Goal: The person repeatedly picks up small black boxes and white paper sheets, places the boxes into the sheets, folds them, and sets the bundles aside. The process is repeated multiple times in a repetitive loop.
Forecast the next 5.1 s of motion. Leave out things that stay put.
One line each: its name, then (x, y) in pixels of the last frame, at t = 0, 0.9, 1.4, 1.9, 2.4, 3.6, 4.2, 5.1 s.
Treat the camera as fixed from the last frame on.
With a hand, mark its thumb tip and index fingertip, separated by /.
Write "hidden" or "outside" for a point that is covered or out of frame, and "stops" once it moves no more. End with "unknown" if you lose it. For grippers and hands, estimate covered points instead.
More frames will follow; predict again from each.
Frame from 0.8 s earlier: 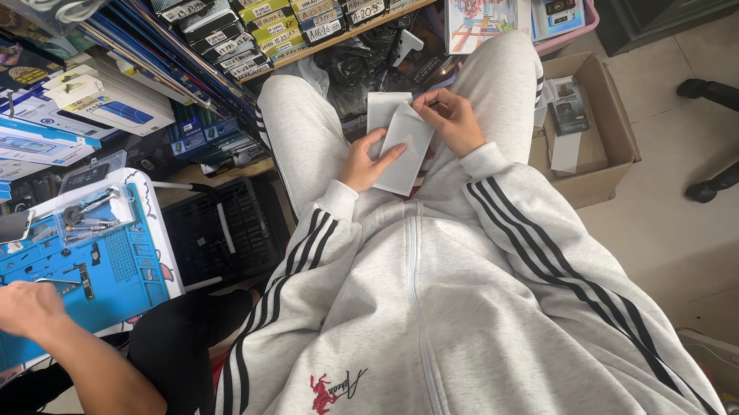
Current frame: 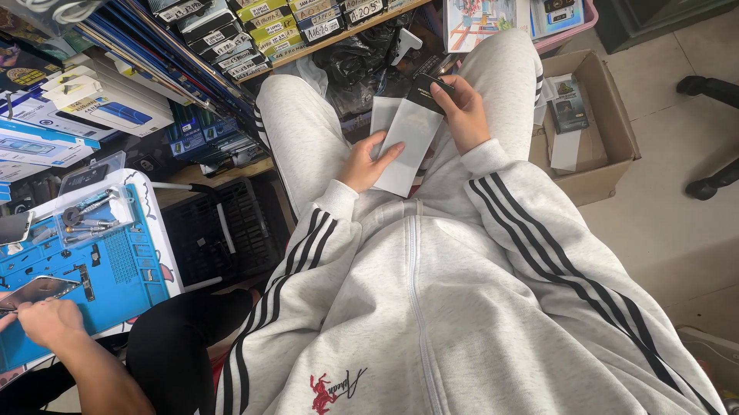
black screen protector pack with gold logo: (428, 92) (439, 83) (443, 86) (422, 107) (407, 98) stops
white paper sleeves: (401, 143) (393, 140) (383, 138) (387, 142) (377, 137) stops
left hand: (402, 145)/(404, 144) (393, 137)/(397, 137) (381, 133)/(386, 133) (395, 137)/(400, 142) (381, 127)/(388, 126) (386, 123)/(389, 127) stops
right hand: (433, 85)/(434, 88) (458, 70)/(454, 57) (466, 68)/(461, 56) (433, 87)/(440, 65) (411, 110)/(402, 79) (398, 133)/(385, 119) (417, 99)/(414, 64) (426, 89)/(411, 74)

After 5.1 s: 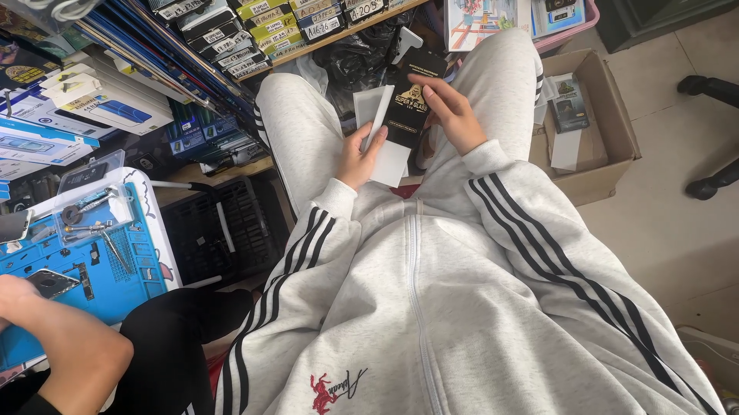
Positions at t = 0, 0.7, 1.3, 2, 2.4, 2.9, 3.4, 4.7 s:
black screen protector pack with gold logo: (412, 99) (390, 86) (403, 92) (389, 85) (384, 83) (409, 95) stops
white paper sleeves: (379, 135) (364, 130) (372, 132) (362, 129) (361, 129) (375, 134) stops
left hand: (388, 127)/(390, 130) (373, 121)/(377, 126) (382, 120)/(384, 128) (371, 120)/(374, 123) (369, 117)/(373, 122) (386, 125)/(388, 128) (383, 127)/(390, 124) (380, 126)/(388, 126)
right hand: (426, 88)/(412, 73) (394, 140)/(380, 120) (419, 91)/(401, 89) (403, 115)/(391, 95) (396, 132)/(382, 126) (429, 86)/(423, 62) (406, 118)/(397, 82) (398, 131)/(386, 98)

